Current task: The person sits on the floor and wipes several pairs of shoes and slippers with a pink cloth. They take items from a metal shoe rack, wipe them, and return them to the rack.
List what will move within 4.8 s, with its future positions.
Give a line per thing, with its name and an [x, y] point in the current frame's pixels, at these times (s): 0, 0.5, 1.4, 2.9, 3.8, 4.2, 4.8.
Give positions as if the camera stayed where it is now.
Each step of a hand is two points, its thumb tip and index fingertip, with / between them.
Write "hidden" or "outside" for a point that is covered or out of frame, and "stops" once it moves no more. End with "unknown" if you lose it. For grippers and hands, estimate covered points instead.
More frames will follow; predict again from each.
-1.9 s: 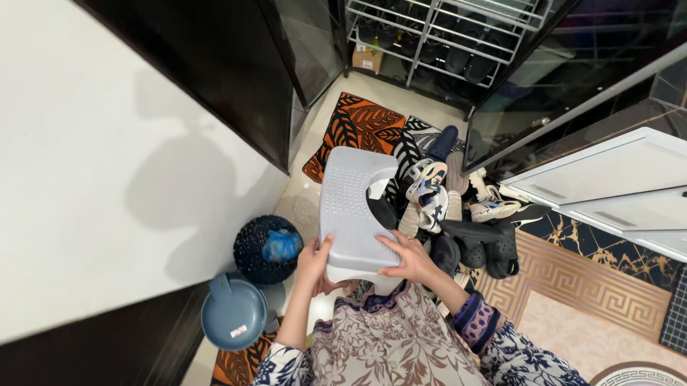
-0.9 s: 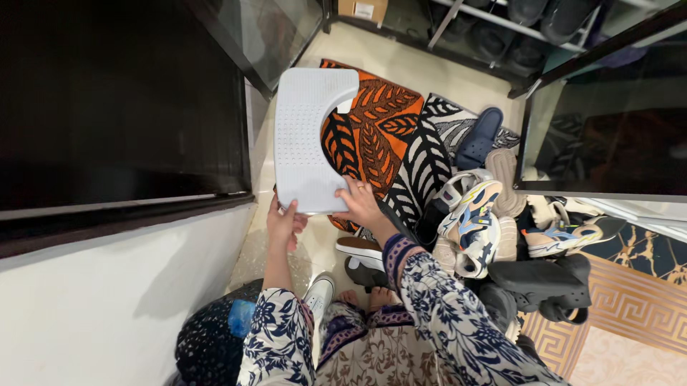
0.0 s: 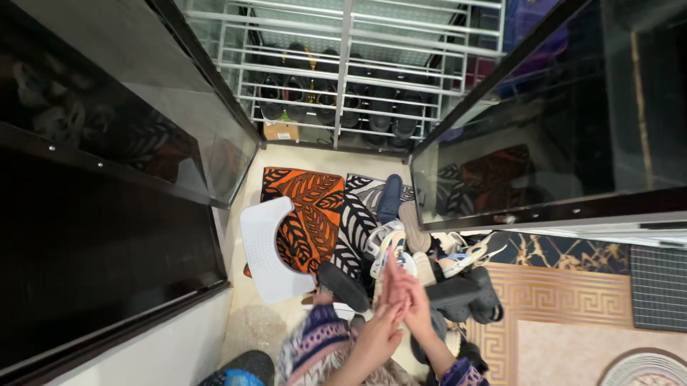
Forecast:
pink cloth: [393, 281] [433, 254] [408, 177] [322, 168] [370, 179] [336, 208] [367, 196]
black lace-up leather shoe: [297, 86] [297, 86] [297, 86] [291, 98] [300, 187] [319, 183] [331, 179]
left hand: [400, 328]/[400, 301] [427, 287]/[435, 273] [395, 177]/[399, 168] [304, 113]/[296, 111] [280, 217]/[263, 213] [288, 231]/[277, 226] [288, 191]/[302, 170]
right hand: [394, 299]/[398, 285] [439, 235]/[440, 210] [405, 167]/[414, 156] [297, 158]/[303, 156] [385, 168]/[384, 152] [347, 204]/[347, 179] [342, 184]/[350, 177]

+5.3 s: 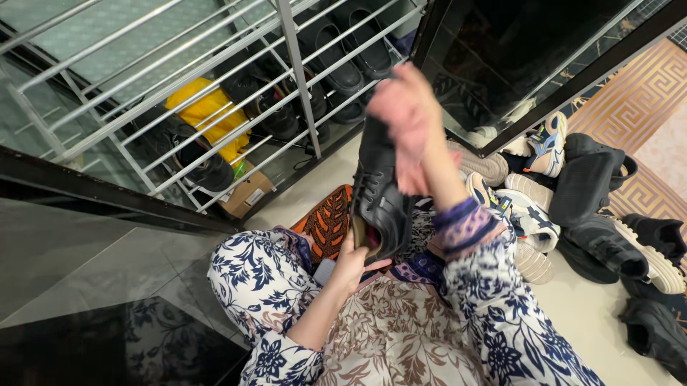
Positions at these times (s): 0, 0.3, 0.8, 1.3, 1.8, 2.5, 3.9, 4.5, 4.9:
pink cloth: [406, 123] [379, 205] [374, 189] [514, 185] [373, 202] [333, 167] [364, 138] [370, 239] [413, 207]
black lace-up leather shoe: [379, 193] [381, 168] [364, 162] [377, 170] [361, 189] [353, 236] [363, 235] [337, 174] [352, 187]
left hand: [367, 252]/[362, 218] [367, 239]/[369, 224] [358, 229]/[363, 216] [301, 216]/[302, 184] [305, 218]/[301, 192] [332, 195]/[328, 181] [326, 156]/[331, 147] [308, 154]/[299, 142] [340, 172]/[320, 156]
right hand: [398, 105]/[387, 75] [366, 204]/[357, 187] [373, 200]/[365, 180] [494, 180]/[470, 173] [339, 228]/[327, 216] [339, 178]/[329, 151] [377, 177]/[378, 141] [377, 230]/[373, 215] [416, 192]/[417, 178]

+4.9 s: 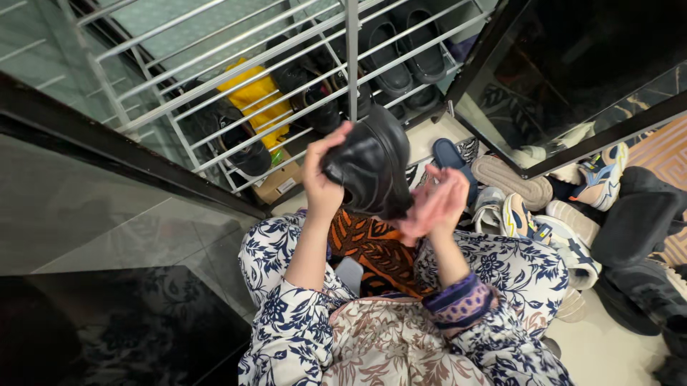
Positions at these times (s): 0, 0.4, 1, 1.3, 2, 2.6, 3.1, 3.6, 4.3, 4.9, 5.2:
pink cloth: [432, 204] [404, 226] [446, 202] [368, 188] [453, 170] [410, 214] [360, 184] [352, 130] [357, 131] [356, 204] [399, 233]
black lace-up leather shoe: [370, 166] [372, 198] [360, 193] [351, 165] [396, 181] [314, 151] [265, 85] [256, 75] [252, 75] [262, 81] [269, 85]
yellow folding umbrella: [255, 99] [255, 99] [255, 99] [255, 99] [255, 99] [255, 99] [255, 99] [255, 99] [217, 18] [286, 107] [289, 137]
left hand: [360, 159]/[342, 141] [350, 161]/[351, 149] [366, 217]/[357, 200] [394, 254]/[376, 250] [414, 273]/[404, 277] [359, 207]/[361, 204] [307, 131]/[311, 124] [301, 129]/[286, 95] [296, 117]/[281, 102] [296, 125]/[276, 105] [298, 153]/[265, 153]
right hand: [436, 188]/[439, 174] [391, 205]/[392, 187] [475, 189]/[471, 182] [368, 219]/[361, 218] [476, 141]/[461, 140] [410, 185]/[397, 188] [347, 166]/[347, 159] [324, 130]/[326, 112] [325, 132]/[325, 120] [337, 189]/[338, 189] [378, 218]/[379, 215]

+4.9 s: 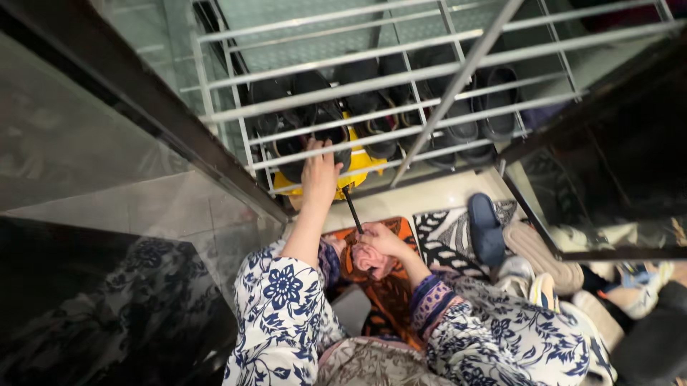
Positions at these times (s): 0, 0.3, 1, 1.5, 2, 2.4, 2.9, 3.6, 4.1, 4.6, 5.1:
pink cloth: [372, 257] [409, 306] [603, 384] hidden hidden hidden outside outside [541, 336] [516, 333] [510, 326]
black lace-up leather shoe: [321, 116] [349, 133] stops
black lace-up leather shoe: [279, 129] [279, 129] [279, 129] [279, 129] [279, 129] [279, 129] [279, 129] [279, 129] [279, 129] [279, 129] [301, 136]
yellow folding umbrella: [346, 163] [347, 206] [684, 298] outside outside outside outside outside hidden hidden hidden
white canvas sneaker: hidden hidden hidden outside outside outside outside outside [503, 304] [473, 299] [473, 299]
left hand: [340, 166]/[327, 142] [333, 191]/[300, 182] [497, 256]/[503, 234] outside outside outside outside outside/[647, 356] [454, 305]/[450, 297] [396, 215]/[378, 199] [337, 177]/[319, 160]
right hand: [358, 237]/[358, 237] [392, 283]/[394, 279] [584, 353]/[633, 312] outside outside outside outside outside [535, 321]/[534, 307] [516, 301]/[515, 287] [503, 296]/[503, 280]

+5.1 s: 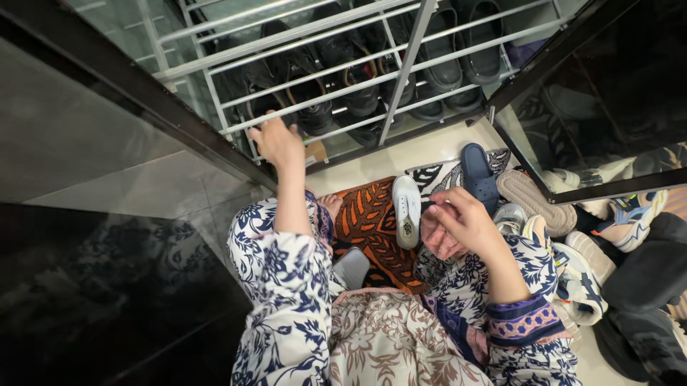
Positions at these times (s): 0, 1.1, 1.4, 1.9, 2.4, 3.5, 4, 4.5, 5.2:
pink cloth: [440, 234] [483, 110] [430, 232] [463, 194] [453, 197] [477, 175] [461, 212] [528, 88] [428, 203]
black lace-up leather shoe: [252, 91] [437, 203] [425, 186] [437, 196] [457, 222] [456, 213] [453, 165] [455, 208] [409, 153]
left hand: [292, 128]/[272, 113] [390, 290]/[365, 290] [405, 289]/[379, 286] [408, 294]/[390, 287] [428, 304]/[394, 289] [428, 295]/[388, 280] [425, 244]/[393, 246] [414, 292]/[383, 289] [417, 210]/[396, 222]
right hand: [433, 209]/[434, 198] [486, 119]/[483, 103] [445, 252]/[435, 251] [420, 226]/[401, 218] [446, 233]/[434, 210] [499, 181]/[494, 168] [450, 214]/[460, 200] [538, 81]/[528, 74] [428, 201]/[426, 198]

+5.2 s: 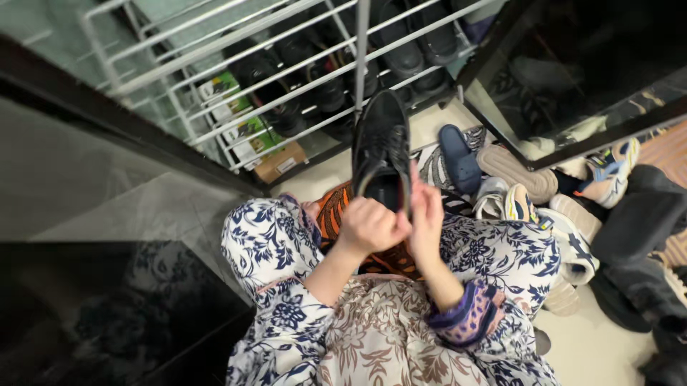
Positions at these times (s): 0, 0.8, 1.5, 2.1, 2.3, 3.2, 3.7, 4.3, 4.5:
pink cloth: [416, 198] [345, 152] [367, 176] [329, 177] [345, 150] [403, 193] [414, 147] [422, 139] [440, 141]
black lace-up leather shoe: [382, 155] [303, 122] [273, 113] stops
black slip-on shoe: [399, 112] [399, 112] [399, 112] hidden hidden [361, 147] [393, 123] [444, 86] [480, 95]
left hand: [403, 210]/[384, 224] [345, 142]/[332, 157] [296, 163]/[277, 172] [294, 152]/[287, 158] [307, 152]/[294, 157] [362, 198]/[358, 201] [380, 198]/[372, 189] [393, 189]/[385, 173] [404, 193]/[397, 168]
right hand: [417, 197]/[414, 193] [340, 181]/[342, 142] [313, 166]/[332, 143] [316, 159]/[321, 149] [352, 134]/[366, 112] [412, 172]/[407, 159] [400, 169]/[398, 145] [400, 147]/[394, 129] [421, 138]/[414, 127]

